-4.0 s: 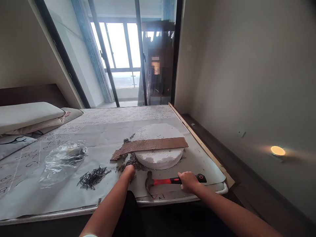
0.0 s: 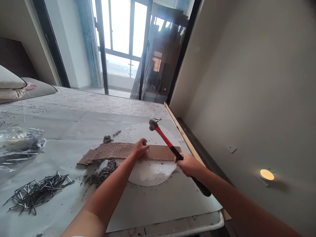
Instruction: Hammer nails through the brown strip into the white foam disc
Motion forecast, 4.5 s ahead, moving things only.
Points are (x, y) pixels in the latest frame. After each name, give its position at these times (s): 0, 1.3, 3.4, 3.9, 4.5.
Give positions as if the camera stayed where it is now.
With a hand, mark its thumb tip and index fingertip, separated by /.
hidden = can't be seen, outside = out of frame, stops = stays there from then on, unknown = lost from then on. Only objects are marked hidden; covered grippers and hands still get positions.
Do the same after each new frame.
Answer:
red and black claw hammer: (175, 151) (182, 223) (191, 197) (182, 159) (178, 147)
left hand: (147, 145)/(148, 143) (109, 197)/(108, 197) (153, 145)/(152, 146) stops
right hand: (176, 165)/(176, 162) outside (200, 230)/(199, 228) (186, 173)/(185, 168) (180, 165)/(180, 162)

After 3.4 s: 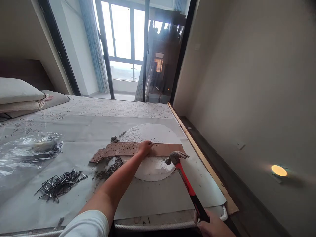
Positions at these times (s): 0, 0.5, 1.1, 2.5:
red and black claw hammer: (190, 189) (179, 154) (174, 143) (175, 157)
left hand: (154, 144)/(154, 145) (154, 144)/(154, 146) (154, 145)/(154, 147) (146, 141)/(148, 142)
right hand: (197, 218)/(196, 216) (182, 167)/(181, 162) (176, 159)/(176, 156) (174, 172)/(176, 167)

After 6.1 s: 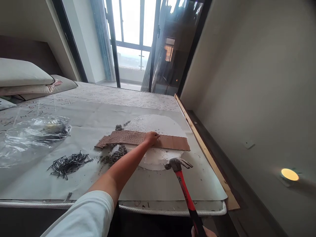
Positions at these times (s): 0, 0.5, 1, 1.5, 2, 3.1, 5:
red and black claw hammer: hidden (191, 162) (178, 146) (180, 141) (180, 142) (176, 212) hidden
left hand: (160, 135)/(159, 138) (160, 136)/(158, 138) (160, 136)/(158, 139) (159, 137)/(158, 140) (157, 137)/(158, 135) (114, 174)/(115, 174) (160, 132)/(159, 136)

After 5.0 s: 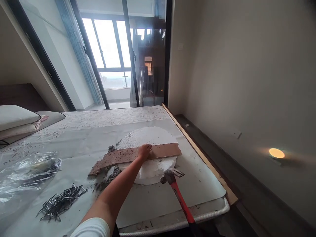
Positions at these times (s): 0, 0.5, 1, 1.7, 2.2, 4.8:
red and black claw hammer: hidden hidden hidden (169, 150) (168, 159) hidden

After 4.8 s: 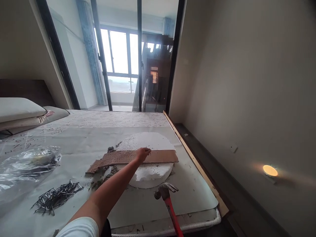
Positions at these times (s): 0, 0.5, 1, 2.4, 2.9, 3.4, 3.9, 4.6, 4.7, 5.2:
red and black claw hammer: hidden hidden (186, 187) (171, 158) (170, 157) (170, 159) (171, 161) (164, 193) (164, 200) (173, 216)
left hand: (151, 150)/(151, 153) (153, 151)/(153, 153) (154, 151)/(154, 154) (154, 153)/(154, 155) (154, 153)/(154, 155) (154, 153)/(154, 156) (150, 150)/(152, 150) (119, 163)/(120, 165) (107, 185)/(106, 186) (102, 205)/(101, 203)

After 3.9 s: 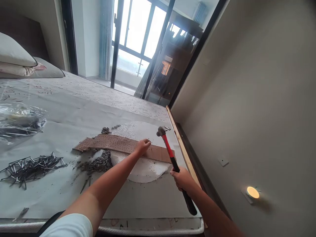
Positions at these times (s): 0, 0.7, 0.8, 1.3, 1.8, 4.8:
red and black claw hammer: (174, 163) (164, 197) (163, 206) (171, 226) (172, 229) (176, 163)
left hand: (150, 143)/(152, 144) (115, 149)/(115, 151) (95, 169)/(94, 170) (85, 189)/(83, 187) (84, 192)/(86, 188) unknown
right hand: (169, 174)/(173, 172) (160, 231)/(162, 226) outside/(160, 236) outside outside (176, 178)/(176, 173)

